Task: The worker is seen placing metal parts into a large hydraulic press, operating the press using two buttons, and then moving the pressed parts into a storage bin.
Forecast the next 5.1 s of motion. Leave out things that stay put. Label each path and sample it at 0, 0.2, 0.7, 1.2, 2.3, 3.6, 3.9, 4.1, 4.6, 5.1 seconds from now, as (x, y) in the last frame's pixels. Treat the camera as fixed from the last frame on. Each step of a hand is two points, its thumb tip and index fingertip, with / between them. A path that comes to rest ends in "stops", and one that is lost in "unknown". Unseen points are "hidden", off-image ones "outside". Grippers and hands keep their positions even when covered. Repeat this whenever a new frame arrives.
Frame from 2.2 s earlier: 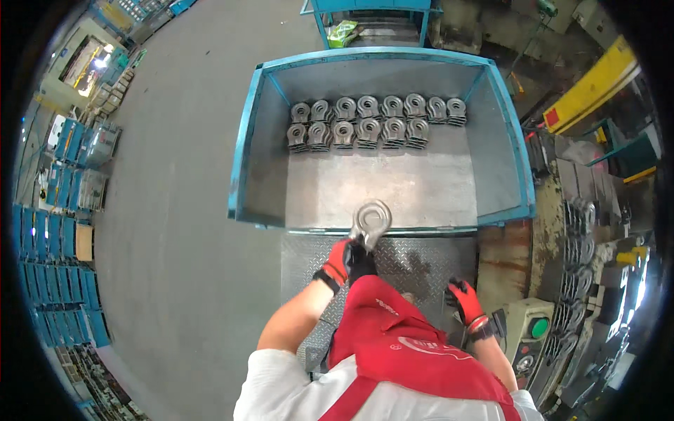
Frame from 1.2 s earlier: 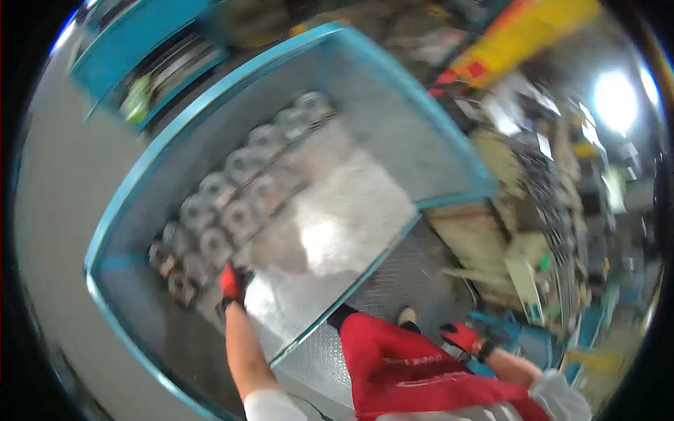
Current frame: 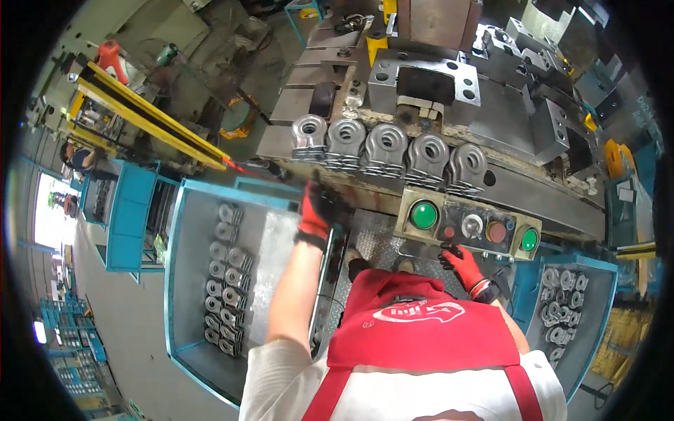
stack of metal ring brackets: (309, 137) (309, 137) (285, 135) (282, 145) (280, 147) (239, 212) (237, 286) (238, 292) (237, 275) (268, 256)
left hand: (314, 180)/(326, 184) (295, 160)/(298, 159) (294, 147)/(299, 142) (298, 160)/(302, 154) (291, 168)/(303, 168) (275, 211)/(285, 195) (276, 271)/(270, 264) (273, 281)/(258, 289) (269, 270)/(255, 281) (282, 262)/(281, 270)
right hand: (444, 254)/(441, 249) (438, 256)/(437, 251) (435, 273)/(435, 267) (423, 263)/(423, 258) (321, 166)/(309, 170) (288, 201)/(308, 174) (278, 261)/(280, 235) (281, 272)/(275, 270) (273, 258)/(269, 262) (283, 257)/(286, 248)

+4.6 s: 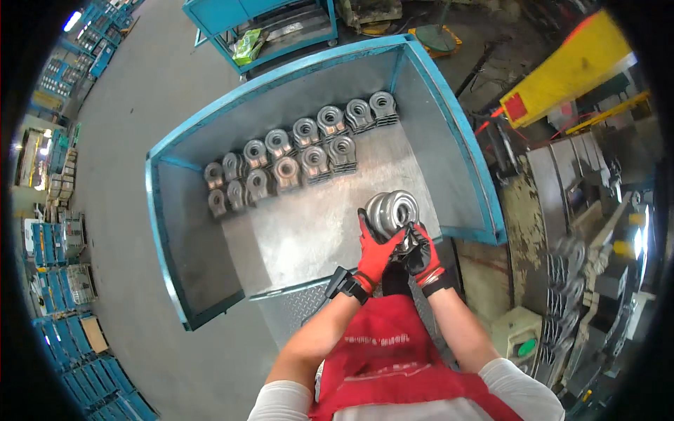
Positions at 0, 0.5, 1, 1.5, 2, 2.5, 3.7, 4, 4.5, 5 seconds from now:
stack of metal ring brackets: (394, 217) (382, 195) (382, 193) (379, 141) (368, 145) stops
stack of metal ring brackets: (567, 258) hidden hidden hidden hidden hidden (572, 258) (568, 259) (518, 272) (416, 189)
left hand: (400, 234)/(359, 211) (374, 204)/(358, 204) (382, 207)/(365, 204) (335, 248)/(322, 239) (341, 285)/(339, 279) (329, 263)/(330, 246) (561, 250)/(563, 226) (553, 253)/(550, 228) (494, 253)/(487, 227) (316, 307)/(318, 306)
right hand: (415, 228)/(408, 225) (382, 204)/(390, 197) (384, 202)/(391, 201) (374, 145)/(388, 153) (369, 148)/(386, 145) (373, 196)/(376, 197) (546, 266)/(545, 260) (548, 273)/(547, 261) (515, 285)/(506, 273) (425, 197)/(414, 194)

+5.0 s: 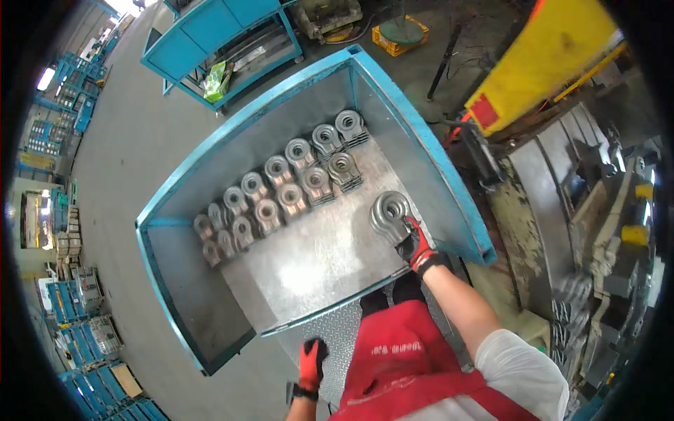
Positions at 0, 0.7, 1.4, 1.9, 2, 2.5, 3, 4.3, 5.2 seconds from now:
stack of metal ring brackets: (392, 217) (375, 166) (367, 154) stops
stack of metal ring brackets: (573, 295) (573, 295) (573, 295) (573, 295) (573, 295) (572, 288) (561, 302) (384, 184) (386, 184)
left hand: (316, 344)/(318, 341) (350, 384)/(351, 382) (327, 352)/(327, 344) (370, 267)/(373, 259) (404, 267)/(406, 257) (568, 283)/(567, 264) (561, 298)/(557, 271) (329, 370)/(332, 367) (385, 285)/(386, 277)
right hand: (407, 218)/(395, 216) (389, 168)/(380, 165) (370, 222)/(366, 228) (501, 302)/(492, 294) (522, 313)/(516, 305) (554, 299)/(557, 288) (540, 314)/(541, 299) (396, 187)/(389, 185) (484, 316)/(475, 310)

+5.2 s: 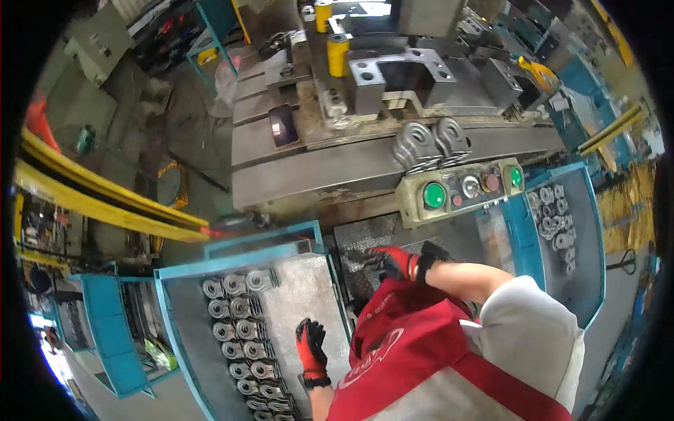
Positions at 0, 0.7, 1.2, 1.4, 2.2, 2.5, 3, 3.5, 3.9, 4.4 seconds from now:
stack of metal ring brackets: (416, 147) (416, 148) (410, 149) (407, 164) (286, 308) (272, 299) (266, 301) stops
left hand: (308, 326)/(309, 319) (400, 159)/(382, 150) (413, 152)/(385, 143) (410, 170)/(376, 162) (391, 381)/(394, 376) (419, 368)/(419, 365) (345, 371)/(345, 366) (327, 308)/(325, 301) (346, 286)/(345, 281) (350, 318)/(351, 316)
right hand: (377, 243)/(368, 251) (425, 152)/(412, 151) (422, 156)/(409, 156) (421, 181)/(412, 171) (293, 297)/(293, 301) (277, 290)/(278, 290) (299, 290)/(299, 294) (446, 187)/(436, 188) (454, 145)/(442, 142) (464, 146)/(455, 141)

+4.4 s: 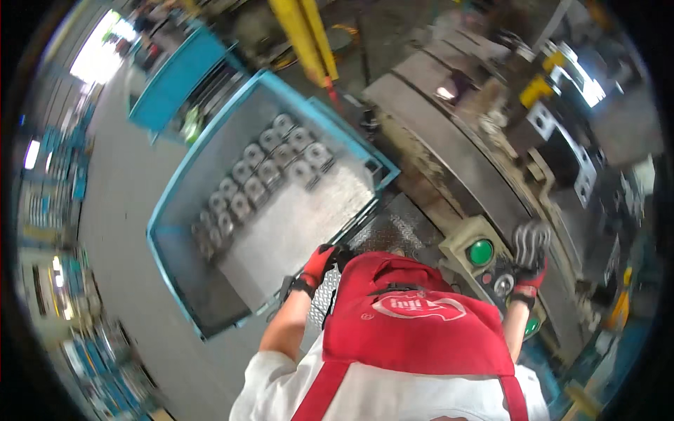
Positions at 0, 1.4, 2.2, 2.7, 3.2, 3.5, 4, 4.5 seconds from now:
stack of metal ring brackets: (531, 247) (294, 192) (264, 191) hidden hidden hidden hidden hidden
left hand: (334, 246)/(336, 247) (298, 364)/(301, 364) (295, 274)/(305, 266) (351, 316)/(355, 319) (406, 393)/(403, 390) (448, 371)/(446, 372) (482, 377)/(479, 375) (503, 382)/(510, 373)
right hand: (537, 259)/(538, 249) (305, 191)/(302, 190) (323, 224)/(307, 218) (407, 309)/(408, 297) (437, 409)/(448, 399) (415, 418)/(422, 414) outside/(429, 415) outside

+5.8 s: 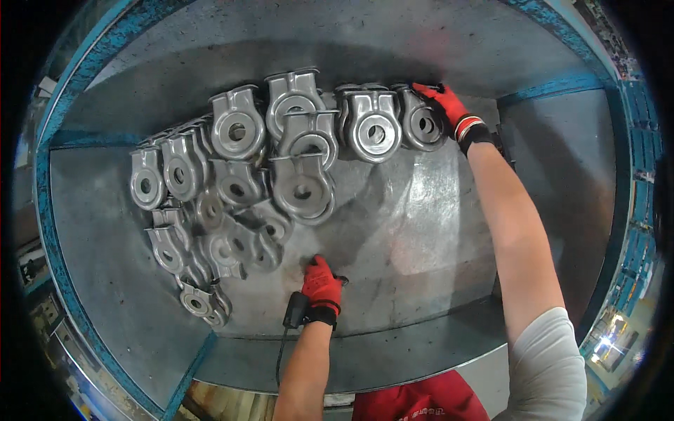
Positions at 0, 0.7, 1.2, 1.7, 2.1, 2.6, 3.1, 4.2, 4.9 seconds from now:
stack of flanged metal blanks: (423, 120) (422, 154) (395, 253) (406, 355) outside outside outside outside hidden
left hand: (340, 278)/(320, 262) (344, 278)/(322, 259) (381, 257)/(369, 236) (396, 332)/(379, 311) outside outside outside outside (294, 329)/(277, 314)
right hand: (416, 89)/(414, 85) (414, 127)/(418, 104) (404, 247)/(412, 216) (421, 335)/(408, 318) (432, 395)/(407, 387) outside outside (281, 396)/(265, 381) (445, 220)/(454, 194)

